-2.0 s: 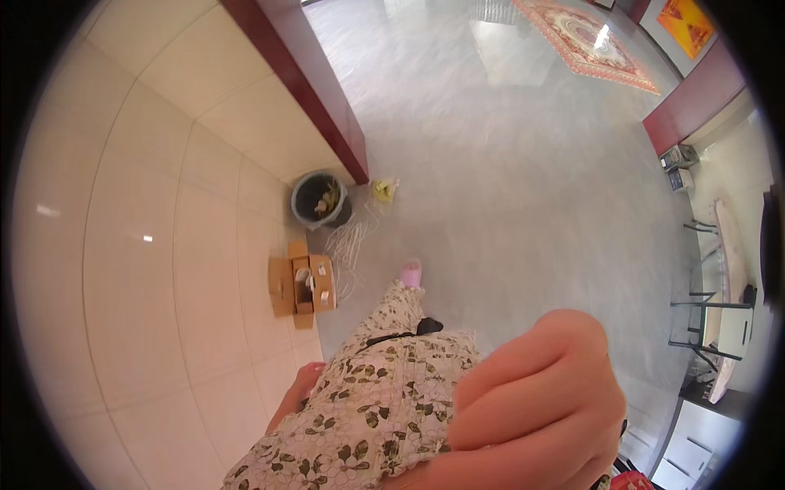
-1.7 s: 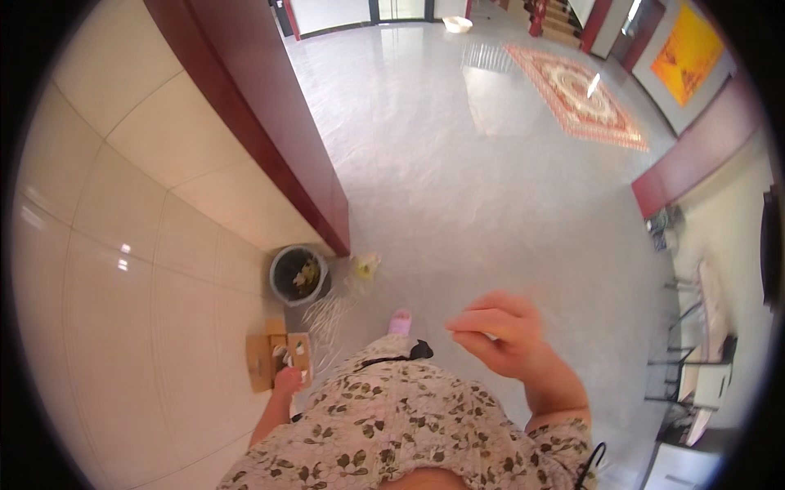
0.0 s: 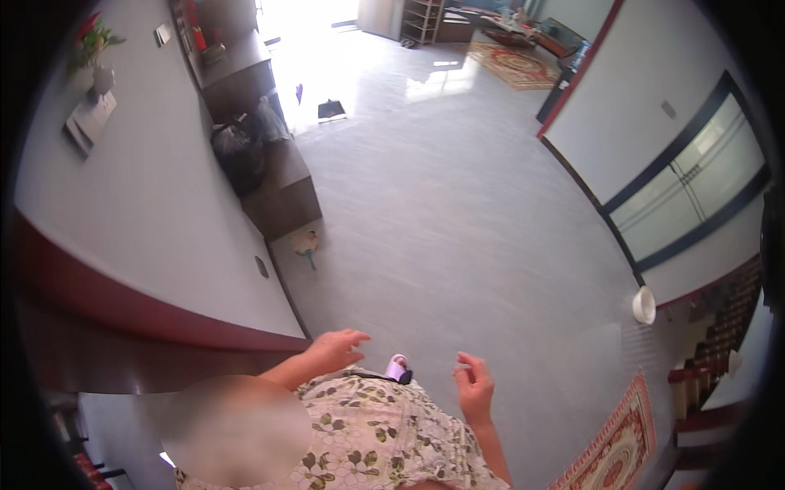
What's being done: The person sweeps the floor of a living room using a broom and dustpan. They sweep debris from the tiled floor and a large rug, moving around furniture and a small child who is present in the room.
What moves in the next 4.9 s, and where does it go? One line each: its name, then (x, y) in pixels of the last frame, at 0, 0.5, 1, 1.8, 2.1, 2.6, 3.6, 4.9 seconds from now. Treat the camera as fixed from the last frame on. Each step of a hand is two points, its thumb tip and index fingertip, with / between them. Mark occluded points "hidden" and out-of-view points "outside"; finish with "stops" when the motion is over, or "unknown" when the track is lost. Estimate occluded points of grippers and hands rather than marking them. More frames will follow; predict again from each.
purple broom with metal handle: (298, 86) (298, 86) (298, 86) (298, 86) (298, 86) (298, 86) (298, 86) (312, 45)
long-handled metal dustpan: (331, 109) (331, 109) (331, 109) (331, 109) (331, 109) (331, 109) (326, 112) (321, 121)
left hand: (361, 357)/(367, 339) (359, 276)/(357, 264) (375, 155)/(375, 147) (347, 73)/(345, 70) (358, 60)/(356, 58) (339, 51)/(333, 52) (321, 57)/(316, 63) (307, 68)/(309, 71)
right hand: (459, 368)/(462, 357) (417, 239)/(412, 229) (424, 159)/(422, 156) (399, 87)/(398, 89) (420, 103)/(419, 105) (422, 75)/(421, 77) (339, 34)/(338, 36) (319, 42)/(318, 47)

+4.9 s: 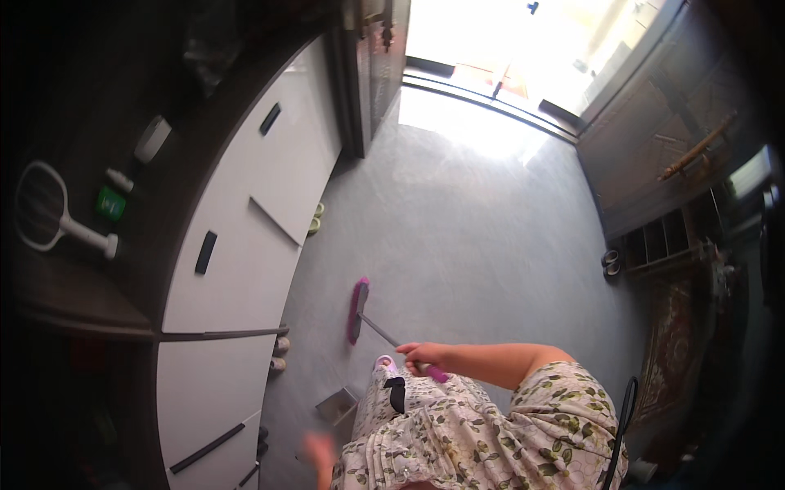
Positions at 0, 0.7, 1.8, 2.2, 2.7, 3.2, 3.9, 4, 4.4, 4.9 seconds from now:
purple broom with metal handle: (386, 337) (547, 394) (582, 433) (618, 412) (642, 401) (666, 374) (682, 354) (684, 352) (690, 343) (692, 343)
long-handled metal dustpan: (336, 407) (404, 308) (626, 295) (649, 316) (664, 315) (675, 310) (690, 311) stops
left hand: (310, 429)/(313, 431) (441, 293)/(434, 299) (665, 286)/(662, 285) (683, 308)/(678, 308) (693, 305)/(690, 305) (698, 305)/(696, 305) (705, 310)/(705, 309) stops
right hand: (402, 360)/(397, 352) (549, 431)/(550, 429) (597, 423)/(600, 421) (633, 401)/(633, 403) (658, 395)/(655, 397) (679, 377)/(677, 378) (694, 364)/(693, 364) (696, 361)/(696, 359) (701, 349)/(701, 348) (707, 356)/(705, 352)

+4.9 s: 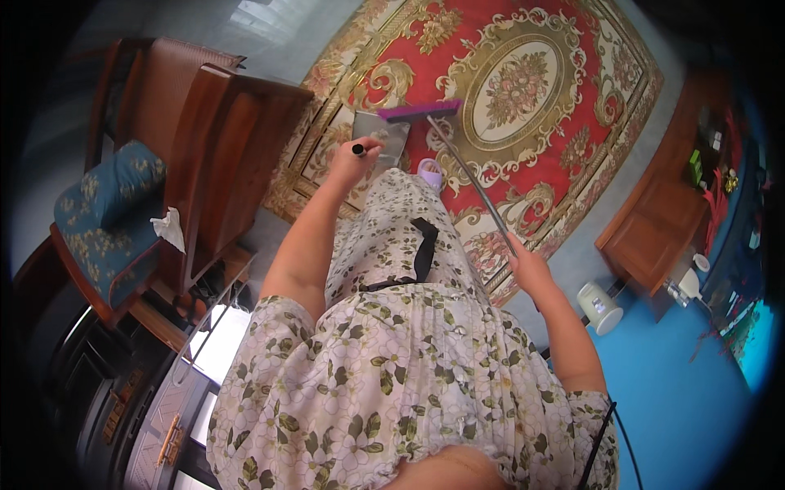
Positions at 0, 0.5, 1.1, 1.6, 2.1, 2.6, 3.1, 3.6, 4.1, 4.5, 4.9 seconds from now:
purple broom with metal handle: (469, 175) (469, 165) (459, 174) (442, 175) (420, 50) (360, 6) (262, 8) outside outside outside outside
long-handled metal dustpan: (380, 138) (373, 137) (360, 141) (356, 149) (318, 148) (299, 142) (273, 89) (273, 89) (273, 89) hidden hidden
left hand: (379, 151)/(379, 148) (366, 156)/(367, 154) (353, 166)/(354, 163) (346, 174)/(346, 172) (307, 190)/(309, 189) (304, 212)/(296, 208) (256, 132)/(255, 137) (236, 101)/(225, 112) (238, 100)/(226, 110) (244, 100)/(232, 111) (221, 113)/(222, 121)
right hand: (514, 258)/(511, 231) (520, 242)/(516, 214) (518, 264)/(513, 234) (503, 234)/(494, 207) (503, 134)/(492, 123) (457, 25)/(466, 28) outside outside outside outside outside

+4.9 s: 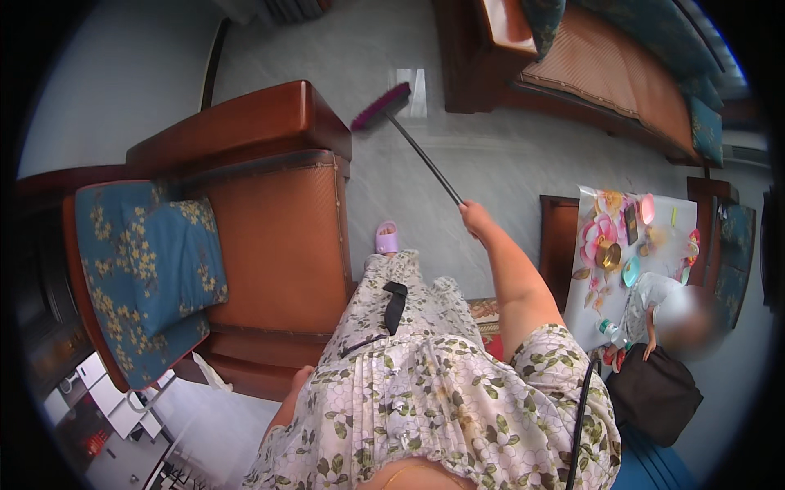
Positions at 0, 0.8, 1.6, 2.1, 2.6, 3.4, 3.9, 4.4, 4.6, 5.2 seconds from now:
purple broom with metal handle: (422, 154) (471, 188) (281, 66) (314, 72) (287, 43) (404, 11) (412, 61) (403, 32) (395, 40) (398, 22)
left hand: (317, 370)/(312, 373) (310, 226)/(308, 225) (233, 101)/(232, 104) (229, 104)/(227, 108) (228, 105)/(227, 108) stops
right hand: (460, 209)/(461, 215) (537, 284)/(531, 294) (346, 65)/(351, 63) (383, 67)/(388, 68) (345, 40)/(351, 42) (454, 53)/(459, 43) (460, 110)/(460, 89) (447, 75)/(450, 62) (413, 71)/(420, 65) (436, 54)/(435, 38)

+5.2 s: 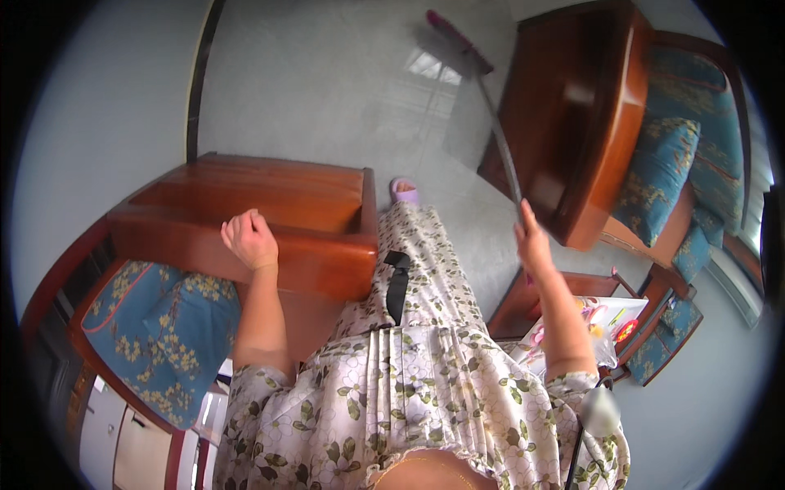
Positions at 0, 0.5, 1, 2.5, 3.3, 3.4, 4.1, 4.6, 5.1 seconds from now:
purple broom with metal handle: (499, 135) (428, 140) (355, 119) (376, 131) (495, 96) (494, 108) (483, 106) (468, 182) (480, 245)
right hand: (517, 225)/(526, 200) (492, 230)/(484, 202) (453, 183)/(430, 160) (480, 122)/(479, 118) (546, 201)/(553, 177) (515, 179)/(525, 158) (484, 211)/(493, 188) (440, 246)/(453, 233) (485, 329)/(489, 310)

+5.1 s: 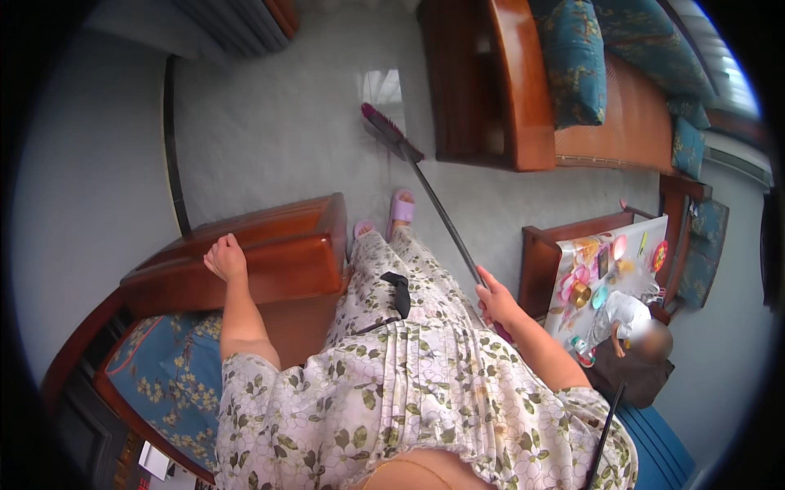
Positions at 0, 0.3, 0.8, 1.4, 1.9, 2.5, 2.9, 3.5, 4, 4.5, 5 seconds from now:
purple broom with metal handle: (439, 208) (473, 212) (503, 278) (435, 252) (422, 259) (436, 255) (435, 253) (434, 256) (437, 257) (410, 214) (419, 186)
left hand: (229, 236)/(226, 240) (293, 229)/(287, 224) (333, 139)/(332, 133) (488, 90)/(502, 83) (488, 104)/(493, 103) (499, 101)/(506, 93) (500, 98)/(507, 93) (502, 95)/(509, 92) (499, 98)/(507, 92) (500, 94)/(509, 89) (508, 104)/(517, 102)
right hand: (477, 289)/(477, 270) (517, 299)/(520, 280) (515, 355)/(520, 343) (399, 269)/(395, 272) (380, 279)/(380, 280) (386, 283)/(387, 282) (384, 282)/(387, 282) (390, 285)/(392, 286) (395, 287)/(396, 289) (358, 305)/(361, 301) (393, 252)/(389, 255)

